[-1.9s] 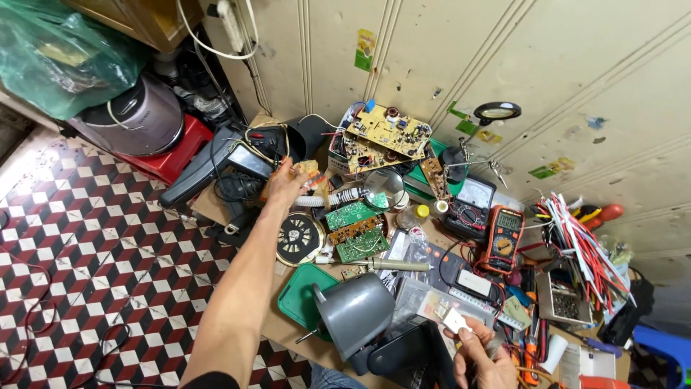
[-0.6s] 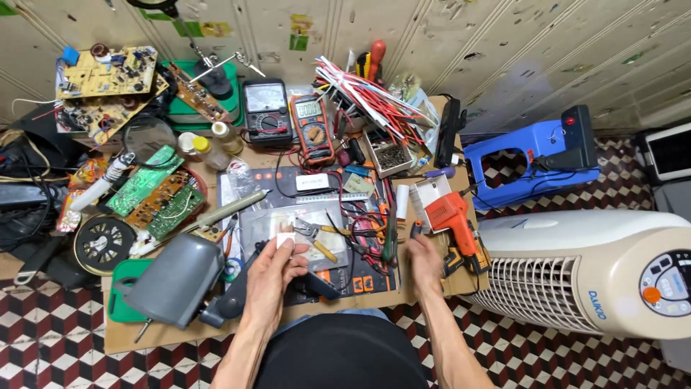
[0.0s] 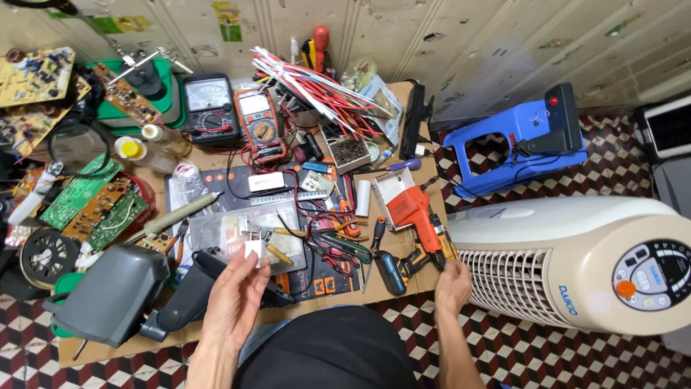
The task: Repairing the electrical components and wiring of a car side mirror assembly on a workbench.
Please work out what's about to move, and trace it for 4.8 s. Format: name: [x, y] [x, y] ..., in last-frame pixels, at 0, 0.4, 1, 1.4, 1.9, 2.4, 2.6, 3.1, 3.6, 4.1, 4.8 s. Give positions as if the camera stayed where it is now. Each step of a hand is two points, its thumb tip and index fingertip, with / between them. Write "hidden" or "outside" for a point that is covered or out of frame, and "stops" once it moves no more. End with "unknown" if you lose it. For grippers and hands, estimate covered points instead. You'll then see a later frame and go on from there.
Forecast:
white plastic plug: [254, 249] [288, 258] [304, 265] [302, 260] [316, 259] [356, 256] [338, 233] [284, 227] [278, 225] [272, 233] [291, 241]
yellow and black cordless drill: [423, 254] [423, 254] [426, 250] [426, 250] [487, 286] [491, 358] [462, 317] [409, 292] [402, 281] [375, 289] [348, 257]
left hand: [249, 258]/[252, 245] [284, 264]/[283, 254] [301, 270]/[304, 262] [298, 264]/[305, 258] [315, 263]/[316, 260] [357, 260]/[363, 254] [341, 241]/[347, 229] [288, 237]/[288, 224] [282, 235]/[282, 223] [274, 243]/[271, 229] [296, 246]/[294, 242]
right hand: [447, 263]/[445, 262] [419, 280]/[426, 269] [382, 277]/[382, 294] [409, 258]/[412, 267] [456, 293]/[473, 289] [464, 360]/[457, 332] [428, 322]/[424, 301] [384, 314]/[389, 297] [378, 305]/[382, 286] [355, 314]/[356, 293] [336, 280]/[336, 267]

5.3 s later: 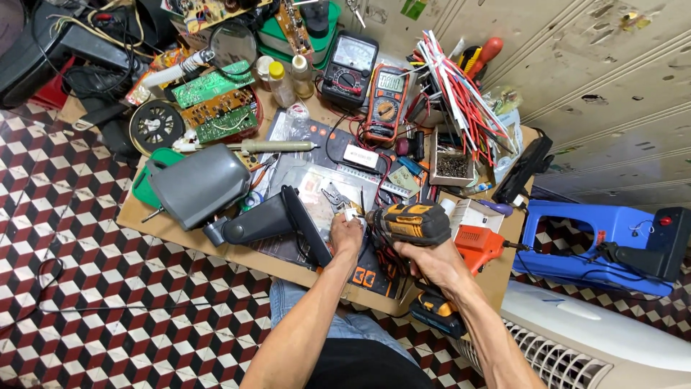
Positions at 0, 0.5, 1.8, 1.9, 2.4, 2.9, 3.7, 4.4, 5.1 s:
yellow and black cordless drill: [416, 229] [415, 233] [428, 245] [428, 246] [427, 246] [423, 240] stops
left hand: [355, 220]/[354, 218] [352, 219]/[348, 215] [360, 215]/[345, 209] [359, 215]/[346, 210] [354, 212]/[341, 204] [349, 220]/[348, 202] [321, 196]/[323, 182] [291, 174]/[293, 161] [312, 204]/[318, 198]
right hand: [396, 247]/[398, 245] [393, 249]/[396, 249] [423, 252]/[424, 248] [422, 254]/[421, 252] [432, 268]/[440, 270] [361, 206]/[350, 208] [356, 206]/[353, 205] [359, 206]/[354, 204] [348, 203]/[349, 190]

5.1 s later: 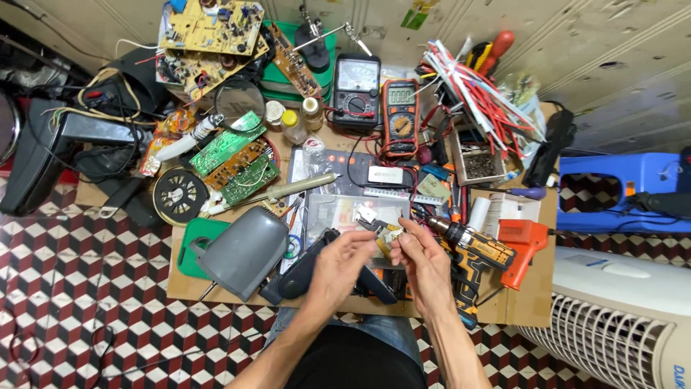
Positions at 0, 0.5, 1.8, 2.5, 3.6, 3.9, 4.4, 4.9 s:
orange-handled screwdriver: hidden [473, 206] [473, 206] [473, 206] [450, 181] [461, 191] [516, 173] [431, 313]
small brass plug pin: hidden [420, 256] [378, 260] [400, 272] [369, 235] [365, 221] [370, 234] [350, 249]
black power cord: hidden hidden [436, 270] [405, 275] hidden hidden hidden hidden
left hand: [369, 246]/[370, 236] [411, 266]/[410, 253] [371, 262]/[369, 255] [395, 282]/[396, 270] [361, 240]/[368, 236] [356, 232]/[366, 228] [356, 246]/[368, 235] [339, 258]/[352, 247]
right hand: [405, 238]/[400, 221] [425, 267]/[421, 249] [444, 276]/[436, 269] [409, 275]/[401, 275] [448, 203]/[453, 210] [468, 200]/[470, 198] [567, 160]/[560, 163] [423, 311]/[414, 281]

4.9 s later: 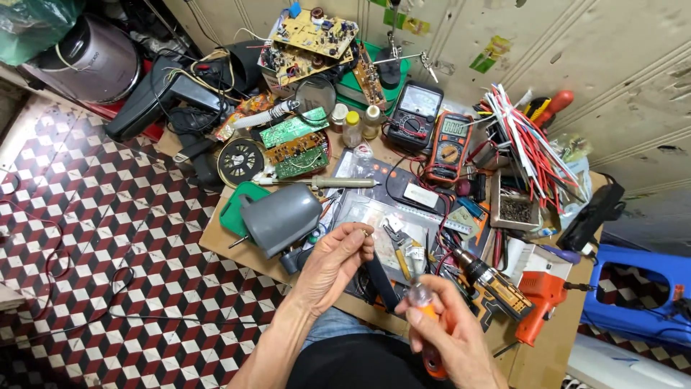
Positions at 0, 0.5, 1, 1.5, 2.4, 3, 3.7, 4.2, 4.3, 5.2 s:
orange-handled screwdriver: [425, 313] [407, 314] [413, 324] [413, 327] [435, 293] [455, 298] [468, 303] [465, 308] [464, 308] [449, 302]
small brass plug pin: [367, 231] [364, 245] [363, 251] [363, 253] [376, 261] [384, 275] [390, 287] [390, 287] [390, 287] [376, 276]
left hand: [355, 235]/[369, 231] [351, 242]/[366, 241] [356, 247]/[367, 251] [357, 252]/[368, 254] [367, 271]/[374, 258] [375, 281]/[382, 271] [380, 290]/[386, 282] [381, 291]/[387, 284] [382, 290]/[388, 284] [373, 286]/[378, 279]
right hand: [418, 308]/[416, 283] [400, 314]/[390, 276] [423, 304]/[381, 295] [414, 313]/[387, 291] [407, 281]/[415, 274] [406, 291]/[418, 286] [405, 296]/[418, 290] [402, 299]/[417, 294] [401, 300]/[416, 294] [397, 296]/[416, 289]

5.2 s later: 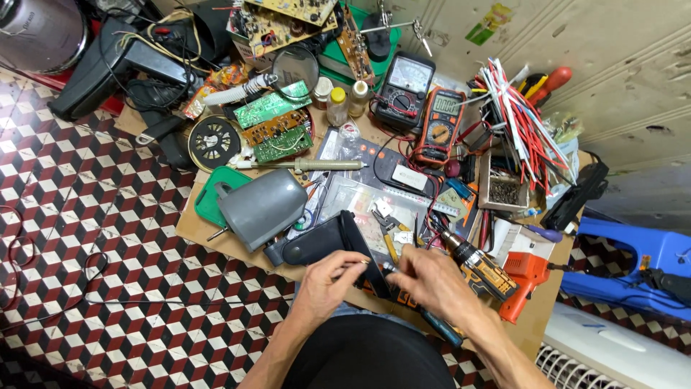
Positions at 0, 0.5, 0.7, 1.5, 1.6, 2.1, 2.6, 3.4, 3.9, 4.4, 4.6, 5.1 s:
orange-handled screwdriver: [443, 286] [407, 201] [402, 203] [371, 145] stops
small brass plug pin: [367, 260] [304, 247] [309, 243] [345, 251] [345, 253] [384, 229] [392, 232] [385, 243] [396, 252] [397, 254] [396, 254] [404, 247]
black power cord: hidden hidden hidden [416, 221] [415, 214] [434, 238] [419, 249] [410, 251] stops
left hand: [365, 271]/[369, 264] [297, 250]/[303, 245] [304, 246]/[309, 241] [340, 252]/[344, 247] [340, 255]/[344, 250] [375, 231]/[380, 226] [385, 237]/[391, 228] [377, 256]/[385, 237] [389, 261]/[394, 246] [393, 263]/[396, 250] [394, 261]/[394, 249] [402, 252]/[401, 244]
right hand: [389, 280]/[408, 273] [365, 199]/[364, 195] [359, 205]/[355, 194] [420, 221]/[423, 224] [414, 214]/[418, 218] [440, 241]/[434, 239] [422, 259]/[415, 242] [413, 259]/[409, 249] stops

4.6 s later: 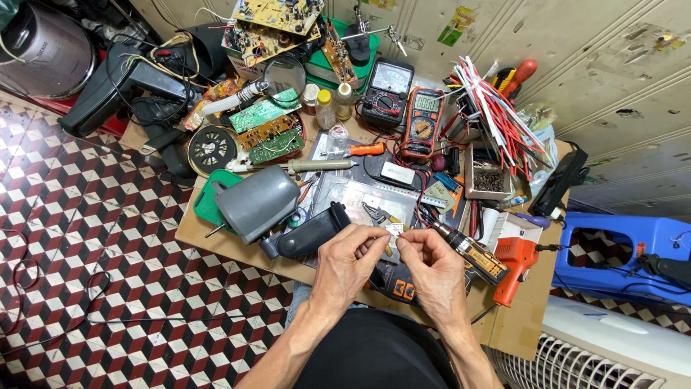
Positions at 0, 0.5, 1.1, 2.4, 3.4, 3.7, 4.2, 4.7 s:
small brass plug pin: [388, 236] [394, 229] [394, 227] [385, 226] [361, 223] [359, 223] stops
black power cord: [398, 238] [400, 235] [398, 233] [391, 231] [375, 232] [373, 231] [369, 233] [368, 234]
left hand: [386, 242]/[386, 232] [393, 233]/[392, 227] [381, 229]/[394, 228] [375, 230]/[387, 228] [351, 223]/[358, 219] stops
right hand: [400, 244]/[399, 239] [404, 242]/[403, 239] [404, 237]/[399, 235] [398, 237]/[392, 232] [380, 240]/[375, 235] [380, 237]/[375, 236] [373, 240]/[372, 240] [372, 239]/[371, 241]

